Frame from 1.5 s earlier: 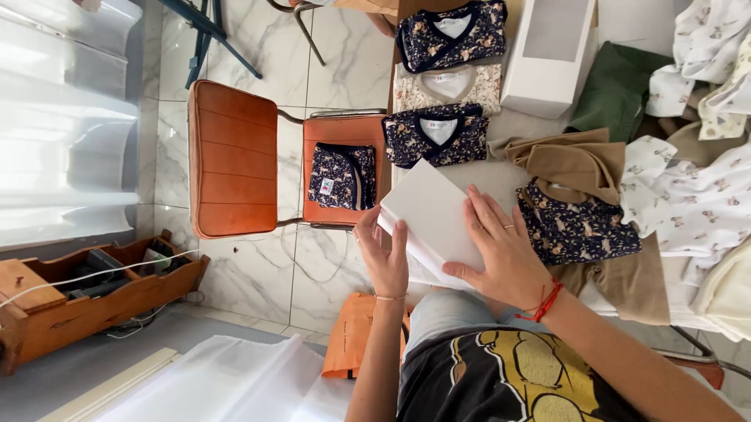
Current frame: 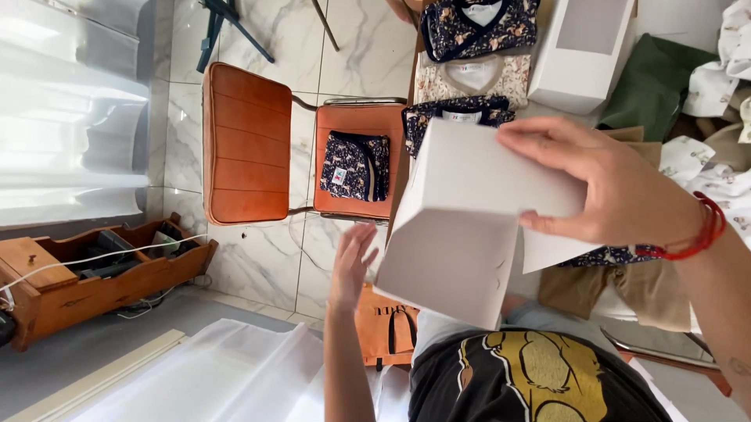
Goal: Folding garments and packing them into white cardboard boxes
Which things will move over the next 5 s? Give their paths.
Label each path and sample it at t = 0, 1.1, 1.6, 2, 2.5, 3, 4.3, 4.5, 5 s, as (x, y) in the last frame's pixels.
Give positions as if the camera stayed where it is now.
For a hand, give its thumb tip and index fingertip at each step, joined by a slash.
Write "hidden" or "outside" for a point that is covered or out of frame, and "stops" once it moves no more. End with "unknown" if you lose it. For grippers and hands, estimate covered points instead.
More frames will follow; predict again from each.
white cardboard window box: (475, 223) (462, 240) (508, 208) (555, 215) (520, 199) (526, 180) (531, 201) (522, 193) (514, 190)
folded navy floral blanket: (356, 166) (356, 166) (356, 166) (356, 166) (332, 170) (448, 295) (494, 249) (491, 245) (488, 242)
left hand: (360, 240)/(368, 226) (407, 212)/(431, 214) (410, 197)/(395, 180) (364, 189)/(367, 203) (337, 184)/(339, 185) unknown
right hand: (525, 224)/(501, 136) (498, 110)/(505, 110) (546, 86)/(579, 75) unknown

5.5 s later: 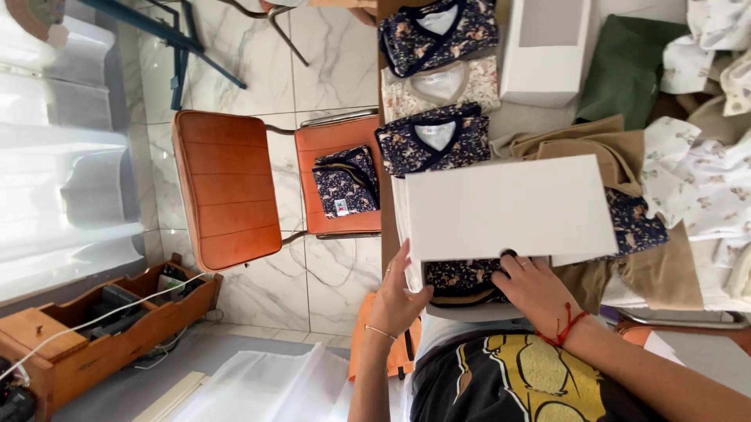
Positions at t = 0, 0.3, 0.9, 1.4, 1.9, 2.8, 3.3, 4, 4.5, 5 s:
white cardboard window box: (493, 229) (491, 213) (484, 220) stops
folded navy floral blanket: (464, 279) (479, 252) stops
brown baby pants: (634, 272) (634, 272) (647, 273) (736, 304) outside outside outside outside stops
left hand: (428, 293)/(408, 245) (437, 279)/(410, 247) (640, 315)/(657, 293) (628, 309)/(635, 269) outside outside outside (610, 272)/(642, 243) (594, 257)/(636, 229) (592, 250)/(637, 225)
right hand: (519, 286)/(507, 284) (513, 298)/(504, 292) (678, 226)/(676, 223) outside outside outside unknown

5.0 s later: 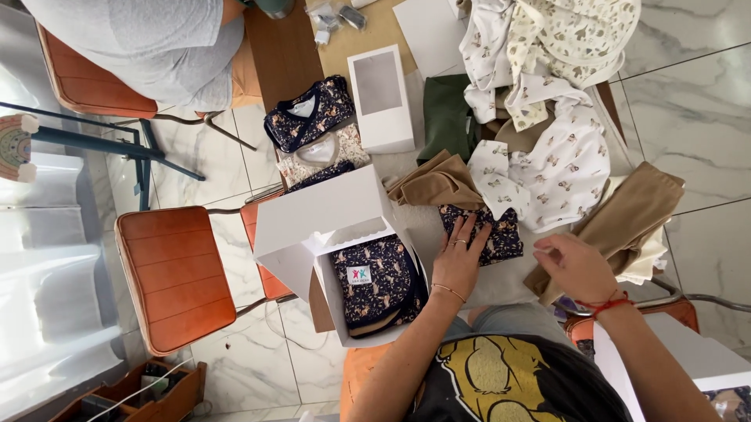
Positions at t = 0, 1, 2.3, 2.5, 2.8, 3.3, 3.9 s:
folded brown baby pants: hidden hidden (532, 141) (506, 182) (502, 219) (455, 299) (358, 337)
left hand: (467, 254)/(487, 227) (499, 288)/(500, 246) (479, 203)/(513, 179) (496, 199)/(489, 173) (519, 246)/(511, 206) (478, 293)/(469, 278) (394, 350)/(379, 321)
right hand: (537, 253)/(536, 249) (487, 161)/(482, 158) (605, 133)/(585, 112) (596, 213)/(591, 183) (527, 255)/(539, 210) (493, 266)/(495, 272) (400, 350)/(390, 320)

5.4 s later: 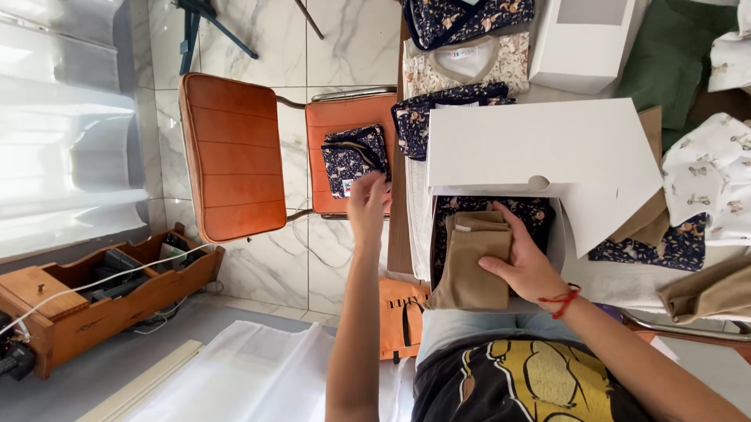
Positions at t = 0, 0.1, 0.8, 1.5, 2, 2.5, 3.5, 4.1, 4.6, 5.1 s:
folded brown baby pants: (473, 260) (467, 249) (478, 255) (478, 255) (467, 262) (460, 241) (453, 255) stops
navy floral top with navy collar: (440, 108) (438, 109) (413, 115) (475, 333) (524, 252) (521, 255) (520, 243) stops
brown knotted baby hat: (650, 177) (650, 177) (650, 177) (650, 177) (650, 177) (650, 177) (696, 222) outside (633, 347) (498, 297)
left hand: (383, 179)/(377, 174) (400, 158)/(386, 154) (399, 135)/(392, 132) (462, 403)/(449, 352) (498, 306)/(475, 304) (457, 278)/(457, 248) (606, 323)/(612, 328) (686, 406)/(720, 383) (573, 357)/(548, 314) (471, 313)/(463, 325)
right hand: (479, 260)/(495, 202) (477, 254)/(497, 200) (497, 272)/(486, 262) (501, 310)/(471, 287) (536, 225)/(562, 192) (514, 268)/(537, 226) (748, 252)/(739, 241) (726, 378)/(720, 358) (658, 337)/(658, 302) (492, 271)/(488, 264)

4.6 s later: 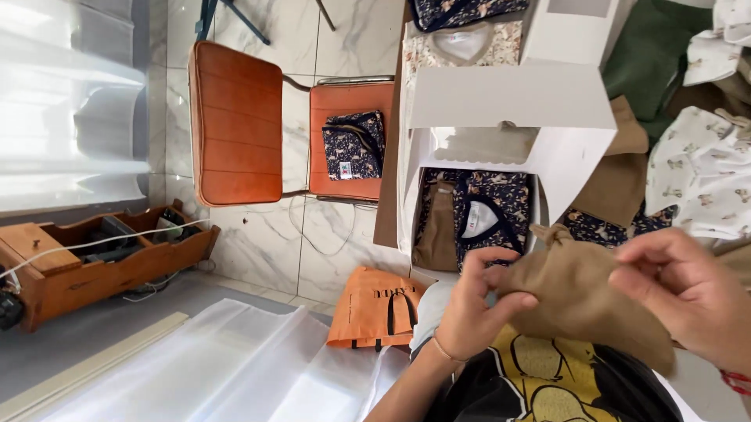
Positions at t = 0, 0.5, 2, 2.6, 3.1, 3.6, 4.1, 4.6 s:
white cardboard window box: (493, 162) (493, 162) (493, 162) (493, 162) (493, 158) (482, 230) stops
brown knotted baby hat: (587, 293) (473, 258) (468, 209) (470, 215) hidden hidden hidden hidden
navy floral top with brown collar: (610, 226) (610, 226) (613, 225) (531, 296) (480, 216) (484, 197) (472, 228) (475, 229)
left hand: (532, 302)/(514, 265) (447, 273)/(439, 286) (511, 245)/(523, 226) (443, 239)/(492, 268) (428, 218)/(418, 196) (407, 247)/(418, 182) (410, 255)/(424, 240) (423, 261)/(413, 240)
right hand: (613, 290)/(616, 259) (469, 233)/(466, 226) (623, 231)/(622, 205) (568, 325)/(553, 289) (514, 267)/(527, 262) (533, 267)/(541, 209) (519, 287)/(512, 265) (520, 270)/(526, 239)

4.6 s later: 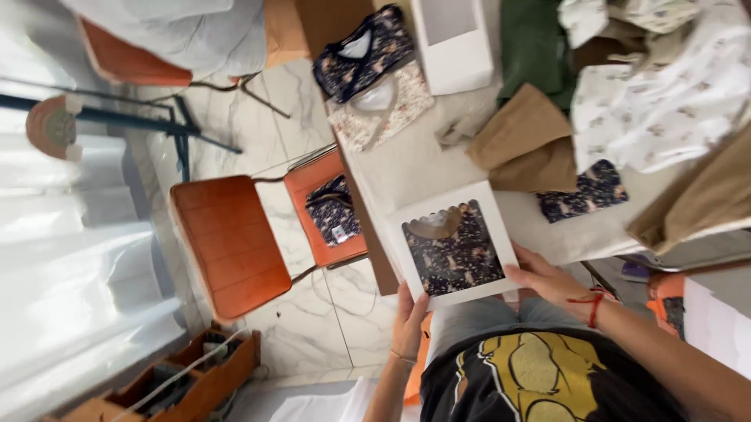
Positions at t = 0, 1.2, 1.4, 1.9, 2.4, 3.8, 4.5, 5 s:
white cardboard window box: (452, 246) outside outside outside hidden hidden hidden hidden
white cardboard window box: hidden outside outside outside outside outside (479, 208) (476, 227)
navy floral top with brown collar: (452, 249) outside outside outside hidden hidden hidden hidden
left hand: (420, 297)/(407, 280) (653, 312)/(643, 277) (683, 311)/(675, 281) (670, 328)/(672, 303) (630, 294)/(623, 259) (514, 244)/(494, 215) (502, 270)/(479, 220) (496, 279)/(417, 240)
right hand: (504, 271)/(502, 237) outside outside outside outside outside (556, 182)/(538, 213) (500, 253)/(517, 179)

